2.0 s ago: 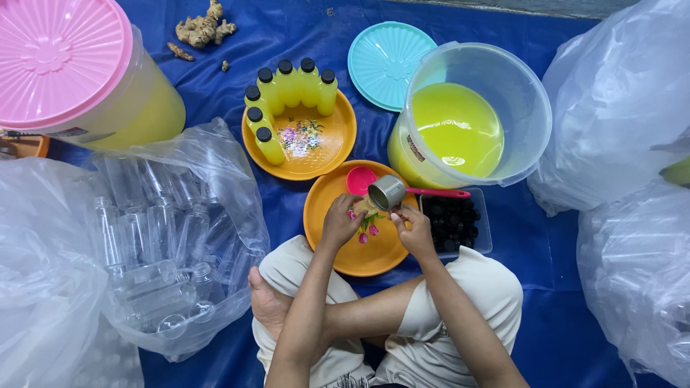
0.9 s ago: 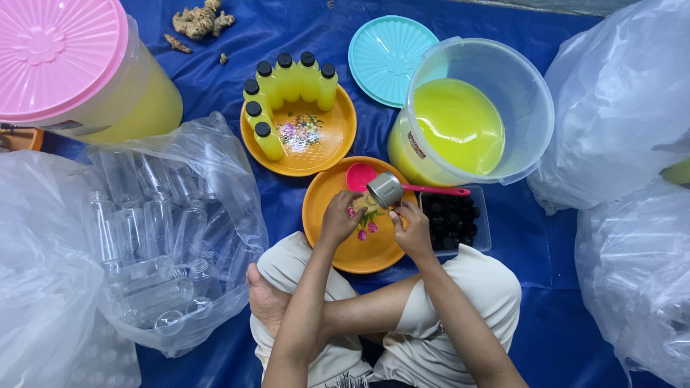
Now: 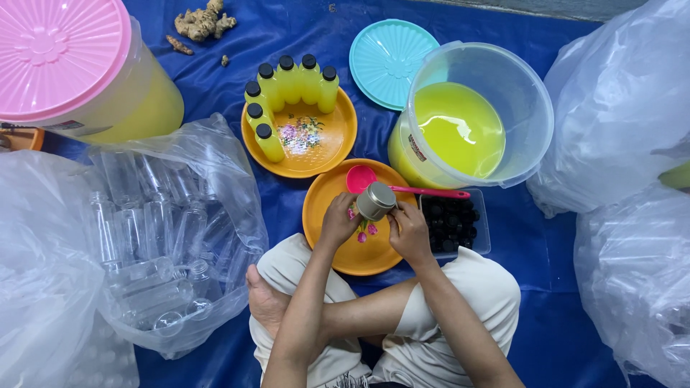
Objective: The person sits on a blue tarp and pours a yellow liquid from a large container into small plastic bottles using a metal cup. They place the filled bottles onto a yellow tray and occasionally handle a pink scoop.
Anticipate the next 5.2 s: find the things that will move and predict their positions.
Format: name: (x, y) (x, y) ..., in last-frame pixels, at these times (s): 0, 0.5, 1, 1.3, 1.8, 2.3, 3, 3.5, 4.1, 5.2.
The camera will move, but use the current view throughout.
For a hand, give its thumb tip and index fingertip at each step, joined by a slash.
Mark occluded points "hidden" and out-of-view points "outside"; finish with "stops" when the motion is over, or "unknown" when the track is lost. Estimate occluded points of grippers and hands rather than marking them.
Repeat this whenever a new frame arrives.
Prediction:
small metal cup with handle: (377, 199) (379, 196) (381, 194) (386, 191) (388, 189) (383, 191) (366, 146) (433, 117) (444, 139) (427, 169)
left hand: (363, 213)/(362, 197) (365, 211)/(362, 197) (365, 210)/(362, 197) (365, 210)/(362, 198) (365, 211)/(362, 197) (365, 211)/(362, 197) (511, 347)/(523, 343) (364, 230)/(366, 226) (342, 216)/(342, 210) (453, 288)/(440, 261)
right hand: (389, 215)/(390, 213) (389, 213)/(389, 212) (392, 211)/(391, 210) (394, 210)/(392, 211) (399, 206)/(391, 214) (403, 205)/(394, 213) (383, 163)/(378, 174) (445, 141)/(442, 146) (465, 137)/(460, 149) (450, 187)/(438, 200)

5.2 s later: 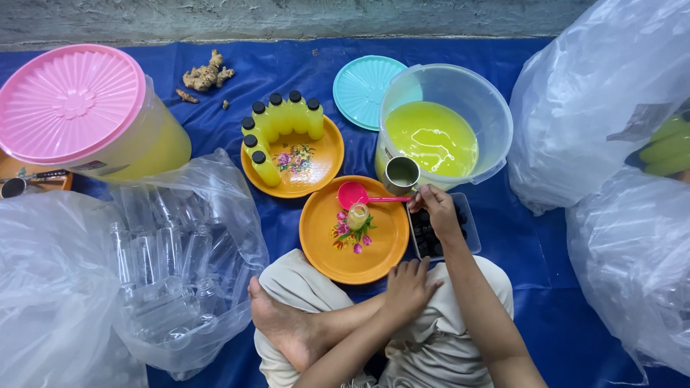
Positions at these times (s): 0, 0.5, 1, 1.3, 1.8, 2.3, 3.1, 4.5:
small metal cup with handle: (401, 174) (391, 178) (390, 183) (388, 184) (377, 195) (372, 198) stops
left hand: (441, 283)/(428, 260) outside/(442, 376) unknown
right hand: (423, 187)/(415, 201) (413, 189)/(405, 204) (411, 192)/(404, 208) (401, 197)/(395, 211) (387, 208)/(384, 218) (381, 212)/(379, 220) (379, 216)/(379, 220) (376, 219)/(378, 218)

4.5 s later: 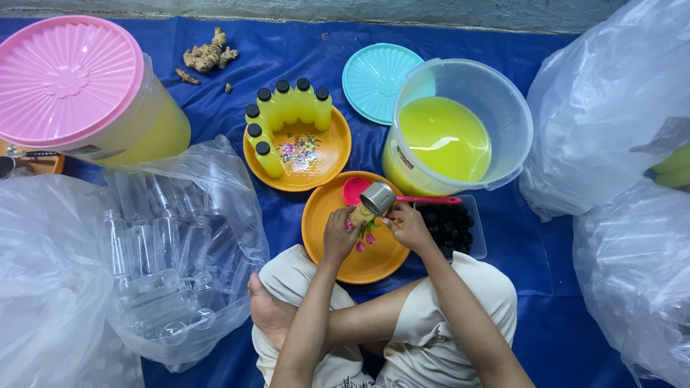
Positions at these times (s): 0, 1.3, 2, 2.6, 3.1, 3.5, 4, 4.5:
small metal cup with handle: (377, 198) (376, 199) (377, 197) (376, 197) (374, 201) (376, 194) (394, 180) (471, 118)
right hand: (382, 219)/(385, 218) (382, 217)/(385, 217) (384, 215)/(387, 215) (384, 212)/(387, 214) (380, 216)/(384, 217) (384, 211)/(387, 218) (412, 197)/(407, 214) (473, 118)/(475, 132)

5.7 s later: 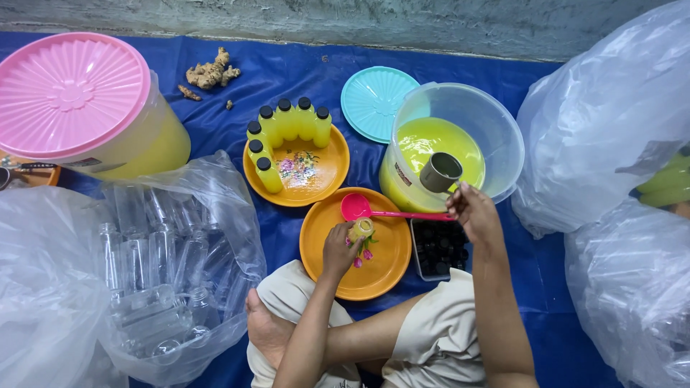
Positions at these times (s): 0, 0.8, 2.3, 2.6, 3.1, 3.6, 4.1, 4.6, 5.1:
small metal cup with handle: (440, 172) (387, 215) (382, 217) stops
right hand: (466, 181)/(457, 195) (394, 234)/(385, 243) (386, 236)/(382, 243) stops

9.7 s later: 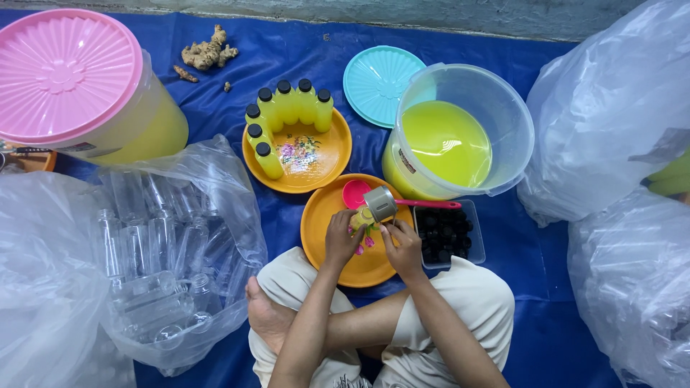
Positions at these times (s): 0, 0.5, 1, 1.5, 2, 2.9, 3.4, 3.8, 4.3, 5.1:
small metal cup with handle: (379, 203) (378, 205) (379, 204) (377, 207) (378, 206) (436, 150) (460, 133) (440, 160) (447, 138) (403, 180)
right hand: (382, 225)/(380, 229) (380, 226)/(380, 229) (381, 226)/(380, 229) (376, 227)/(378, 234) (378, 227)/(379, 233) (441, 179)/(432, 187) (464, 138)/(461, 150) (448, 160)/(446, 167) (462, 144)/(460, 153) (418, 200)/(409, 213)

